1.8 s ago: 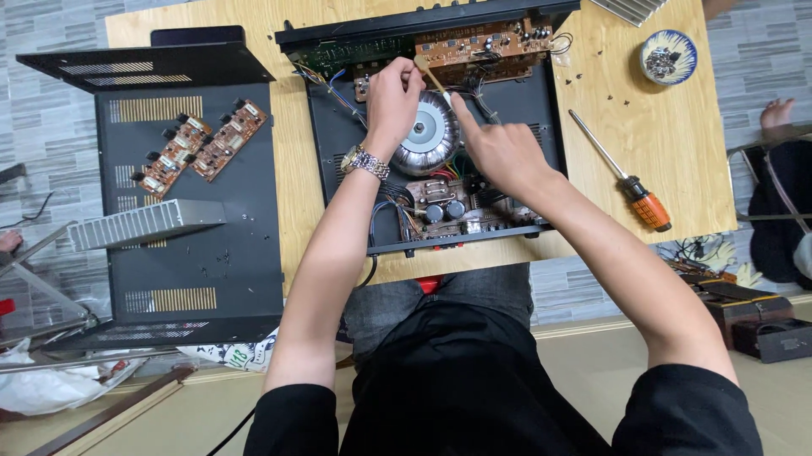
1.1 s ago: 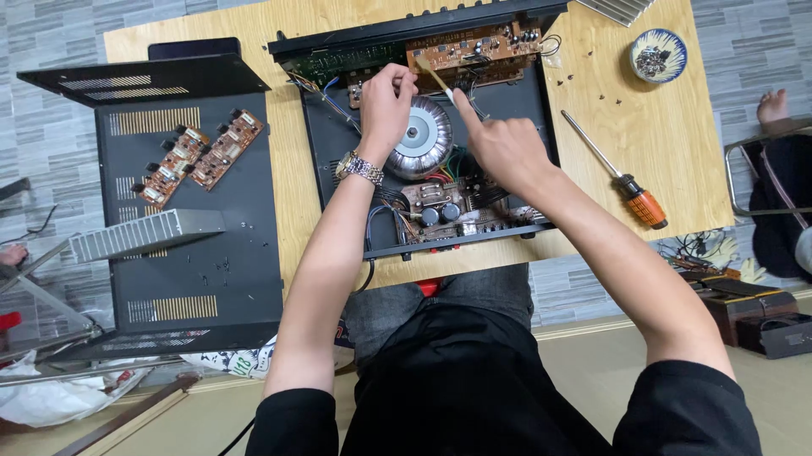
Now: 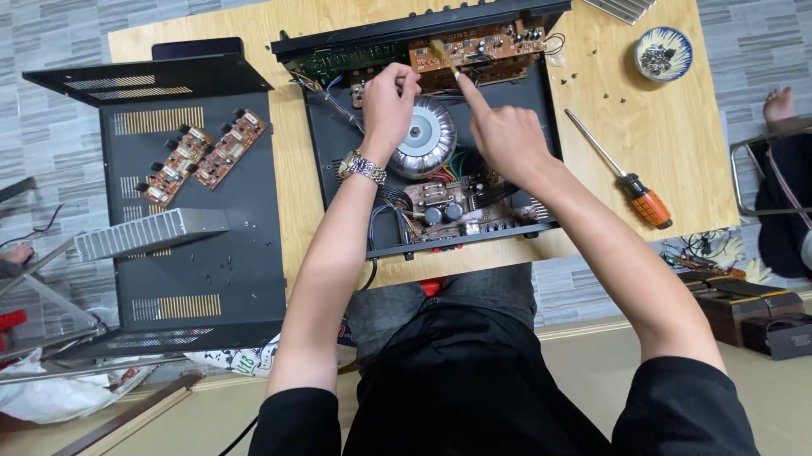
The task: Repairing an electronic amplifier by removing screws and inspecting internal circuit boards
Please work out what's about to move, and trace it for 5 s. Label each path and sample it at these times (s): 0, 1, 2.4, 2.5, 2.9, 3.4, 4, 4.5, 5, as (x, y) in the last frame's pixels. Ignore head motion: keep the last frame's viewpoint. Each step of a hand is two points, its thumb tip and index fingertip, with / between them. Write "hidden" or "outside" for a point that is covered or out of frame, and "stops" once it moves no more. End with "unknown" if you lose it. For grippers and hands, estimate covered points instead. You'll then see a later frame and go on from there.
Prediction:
white-handled toothbrush with yellowed head: (457, 75) (461, 81) (506, 32) (528, 31) (524, 46) (534, 34) (478, 37) (560, 51) (493, 50)
right hand: (480, 118)/(465, 74) (479, 122)/(467, 79) (526, 35)/(550, 37) (544, 35)/(573, 41) (545, 59)/(560, 61) (559, 36)/(582, 45) (495, 37)/(521, 43) (588, 54)/(603, 86) (518, 42)/(537, 67)

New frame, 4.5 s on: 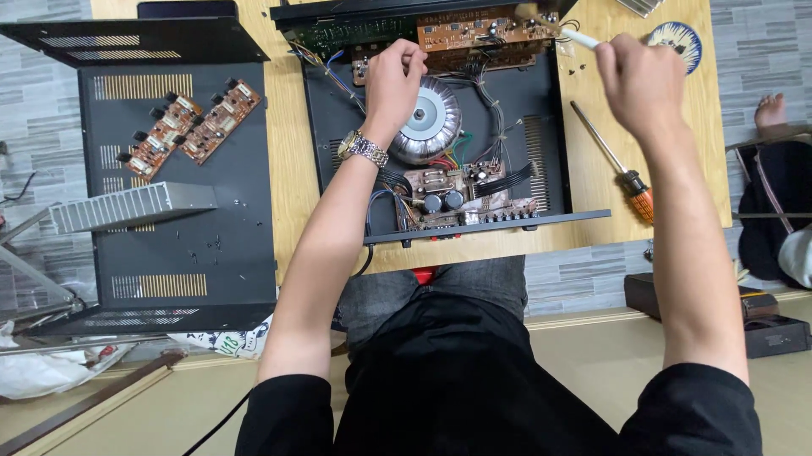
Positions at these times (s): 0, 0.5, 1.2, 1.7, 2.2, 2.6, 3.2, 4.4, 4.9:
white-handled toothbrush with yellowed head: (579, 38) (510, 32) (513, 26) (569, 28) (559, 30) (572, 59) (561, 68) (572, 44) (561, 57)
right hand: (608, 43)/(620, 78) (537, 25)/(554, 54) (534, 13)/(556, 37) (597, 17)/(622, 66) (585, 15)/(607, 63) (602, 56)/(615, 101) (582, 65)/(598, 109) (582, 60)/(595, 85) (571, 90)/(565, 46)

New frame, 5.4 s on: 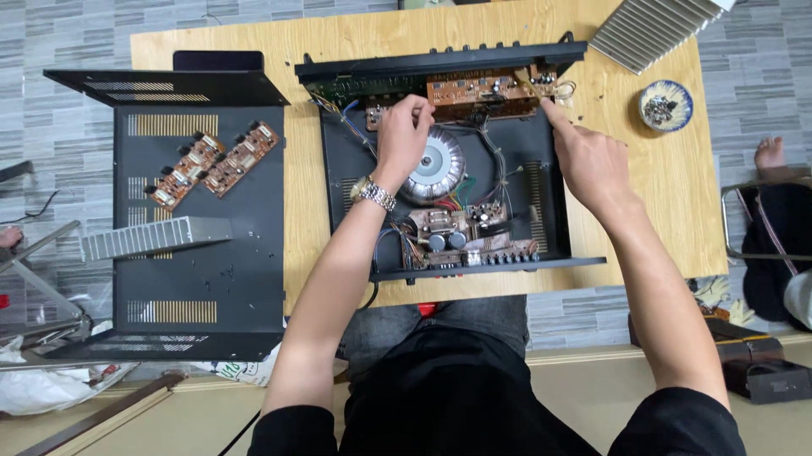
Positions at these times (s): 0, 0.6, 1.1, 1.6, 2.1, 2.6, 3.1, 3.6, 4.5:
white-handled toothbrush with yellowed head: (543, 101) (554, 122) (535, 97) (560, 98) (566, 106) (563, 106) (595, 94) (587, 91) (602, 125)
right hand: (563, 136)/(543, 103) (574, 159)/(556, 126) (555, 132)/(535, 98) (580, 135)/(563, 94) (581, 144)/(572, 109) (576, 147)/(566, 109) (609, 116)/(594, 89) (599, 112)/(584, 83) (611, 147)/(600, 119)

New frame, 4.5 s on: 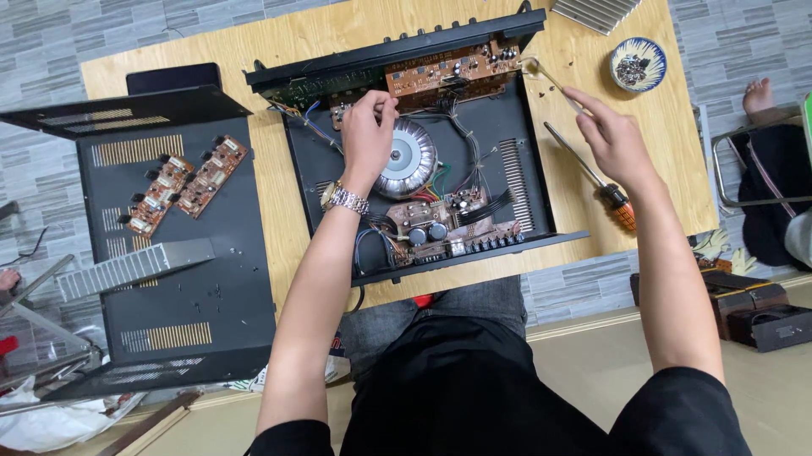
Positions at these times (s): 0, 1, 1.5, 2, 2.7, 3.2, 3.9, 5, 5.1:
white-handled toothbrush with yellowed head: (568, 96) (521, 79) (520, 75) (520, 92) (504, 94) (494, 96) (483, 80) (462, 94) (459, 91)
right hand: (580, 118)/(565, 90) (542, 113)/(521, 83) (544, 107)/(521, 77) (544, 125)/(521, 98) (526, 121)/(507, 88) (512, 124)/(496, 92) (510, 112)/(486, 76) (485, 130)/(466, 90) (484, 128)/(463, 87)

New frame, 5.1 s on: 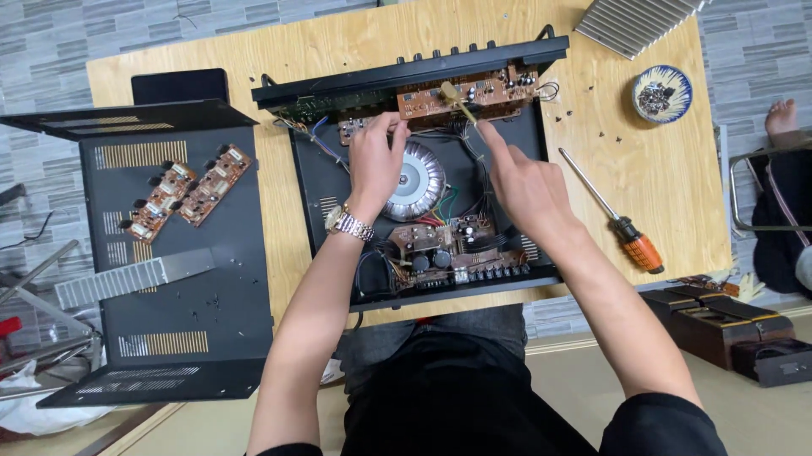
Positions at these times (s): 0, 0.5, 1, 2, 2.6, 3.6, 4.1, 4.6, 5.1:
white-handled toothbrush with yellowed head: (477, 124) (473, 137) (472, 135) (442, 137) (451, 118) (456, 125) (465, 124) (475, 115) (537, 122)
right hand: (500, 164)/(482, 121) (493, 164)/(493, 150) (496, 162)/(485, 131) (480, 164)/(445, 129) (474, 143)/(454, 111) (481, 145)/(458, 115) (489, 153)/(471, 117) (504, 143)/(479, 113) (557, 143)/(542, 114)

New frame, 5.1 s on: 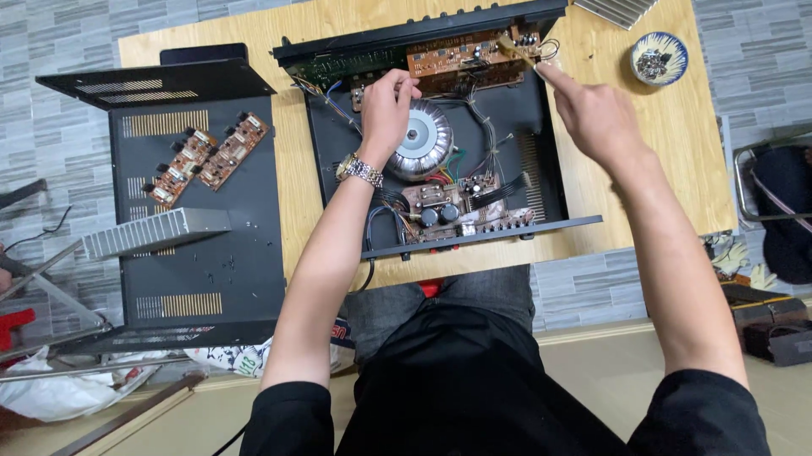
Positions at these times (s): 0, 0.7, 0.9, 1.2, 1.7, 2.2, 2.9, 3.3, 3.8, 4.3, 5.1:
white-handled toothbrush with yellowed head: (538, 67) (526, 74) (535, 74) (529, 64) (541, 63) (542, 53) (586, 165) stops
left hand: (407, 78)/(417, 81) (409, 78)/(417, 81) (409, 79)/(416, 82) (408, 79)/(416, 82) (408, 79)/(416, 86) (407, 82)/(416, 85) (423, 78)/(422, 74) (461, 63)/(459, 60) (461, 68)/(456, 66) (455, 64)/(455, 68) (447, 69)/(458, 61)
right hand: (558, 91)/(543, 65) (548, 100)/(530, 71) (558, 103)/(538, 71) (555, 93)/(531, 59) (566, 96)/(544, 60) (565, 87)/(541, 47) (600, 177)/(612, 176) (517, 56)/(529, 63) (475, 73)/(487, 61) (479, 71)/(488, 66) (482, 65)/(475, 61)

